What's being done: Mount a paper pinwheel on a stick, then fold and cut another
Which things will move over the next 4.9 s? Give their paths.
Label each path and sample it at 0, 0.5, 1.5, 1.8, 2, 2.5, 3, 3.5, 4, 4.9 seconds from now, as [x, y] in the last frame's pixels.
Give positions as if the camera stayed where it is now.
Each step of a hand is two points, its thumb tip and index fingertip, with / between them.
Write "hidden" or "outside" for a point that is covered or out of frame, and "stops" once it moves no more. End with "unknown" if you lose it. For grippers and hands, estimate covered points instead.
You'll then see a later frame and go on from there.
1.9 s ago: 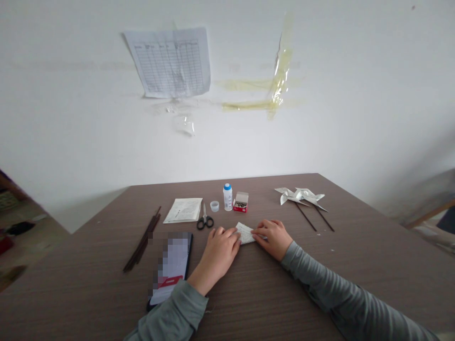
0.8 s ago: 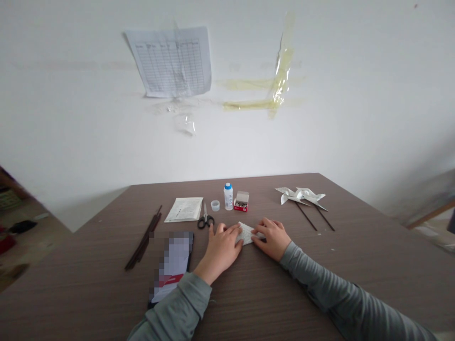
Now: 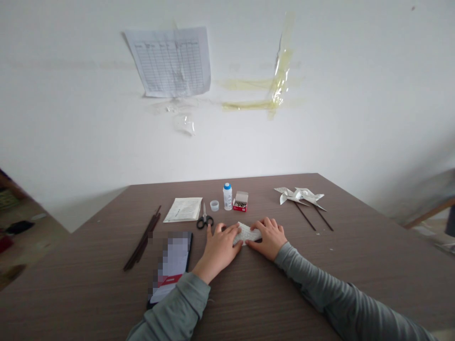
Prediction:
left hand: [239, 241]/[244, 231] [238, 241]/[244, 231] [238, 241]/[244, 231] [239, 241]/[244, 231] [239, 241]/[245, 231] [237, 242]/[242, 231] [224, 245]/[233, 237] [214, 249]/[228, 238] [224, 239]/[233, 231] [235, 241]/[241, 231]
right hand: [248, 242]/[249, 232] [256, 241]/[256, 229] [274, 237]/[265, 226] [265, 229]/[258, 226] [253, 237]/[246, 233] [249, 240]/[243, 229] [250, 240]/[244, 228] [251, 240]/[244, 228] [249, 240]/[244, 228] [247, 239]/[243, 224]

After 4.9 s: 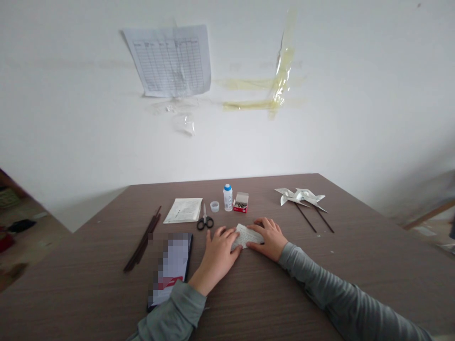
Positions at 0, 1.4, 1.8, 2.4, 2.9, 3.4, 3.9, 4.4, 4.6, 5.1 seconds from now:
left hand: [236, 246]/[242, 235] [238, 246]/[241, 237] [239, 246]/[242, 235] [240, 245]/[243, 238] [231, 249]/[239, 237] [218, 252]/[228, 238] [218, 252]/[228, 239] [226, 247]/[232, 239] stops
right hand: [248, 243]/[244, 228] [271, 239]/[261, 227] unknown

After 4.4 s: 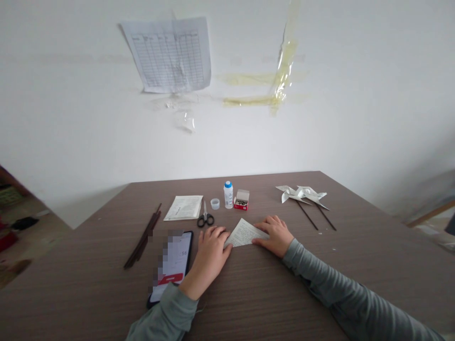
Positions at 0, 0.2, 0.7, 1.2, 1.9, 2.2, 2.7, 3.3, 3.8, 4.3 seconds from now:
left hand: [226, 243]/[231, 236] [226, 243]/[232, 236] [226, 243]/[232, 235] [224, 243]/[232, 237] [225, 234]/[228, 239] [226, 241]/[228, 243] [226, 244]/[235, 237] [233, 239]/[239, 226] [234, 241]/[235, 225] [234, 240]/[227, 224]
right hand: [252, 240]/[249, 228] [254, 239]/[250, 229] [255, 239]/[252, 231] [256, 237]/[255, 230] [257, 222]/[261, 239] [256, 236]/[260, 242] [256, 236]/[251, 235] [248, 241]/[235, 226] [254, 238]/[246, 223] [259, 235]/[253, 219]

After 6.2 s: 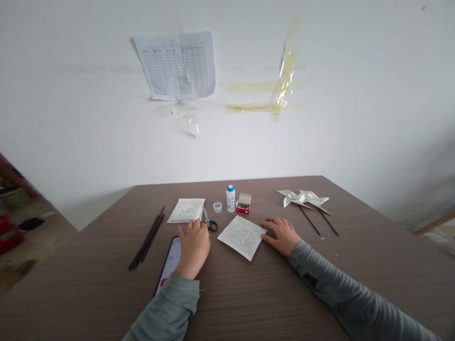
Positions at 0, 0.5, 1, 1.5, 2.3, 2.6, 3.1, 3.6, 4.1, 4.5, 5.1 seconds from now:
square of printed paper: [242, 237] [242, 238] [243, 238] [245, 240] [243, 240] [243, 240] [243, 240] [244, 238] [246, 238] [248, 227] [248, 220]
black-handled scissors: [208, 220] [213, 219] [220, 223] [231, 232] [248, 233] [249, 232] [257, 230] [261, 221] [262, 224] [269, 219] [272, 214]
left hand: [202, 233]/[207, 231] [207, 229]/[214, 228] [215, 231]/[221, 233] [228, 247]/[234, 239] [227, 246]/[232, 234] [228, 246]/[231, 238] [228, 246]/[231, 236] [229, 246]/[231, 236] [231, 248]/[235, 237] [227, 241]/[225, 232] [243, 234]/[235, 233]
right hand: [261, 235]/[257, 225] [257, 242]/[251, 230] [259, 242]/[251, 229] [258, 240]/[249, 229] [259, 231]/[255, 232] [257, 235]/[250, 233] [266, 233]/[260, 231] [269, 227]/[262, 222] [267, 231]/[259, 225] [270, 226]/[265, 223] [268, 221]/[270, 222]

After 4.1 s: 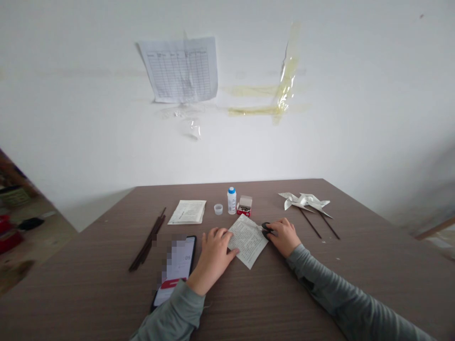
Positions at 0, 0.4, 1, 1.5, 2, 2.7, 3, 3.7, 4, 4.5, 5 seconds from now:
square of printed paper: [247, 241] [250, 230] [249, 223] [249, 223] [241, 218] [233, 209] [230, 208] [226, 207] stops
black-handled scissors: [264, 227] [270, 223] [274, 217] [273, 217] [274, 220] [257, 241] [256, 247] [250, 253] stops
left hand: [233, 251]/[237, 240] [229, 244]/[227, 235] [245, 237]/[237, 236] [250, 242]/[240, 241] [245, 237]/[237, 238] [239, 229]/[231, 231] [238, 228]/[230, 231] [238, 227]/[228, 230] stops
right hand: [269, 234]/[261, 228] [272, 230]/[266, 226] [269, 224]/[272, 226] [265, 223]/[271, 222] [264, 224]/[267, 220] [246, 249]/[250, 242] [243, 257]/[250, 252] [241, 268]/[246, 264] [240, 269]/[246, 264] [241, 269]/[247, 264] [241, 264]/[246, 261]

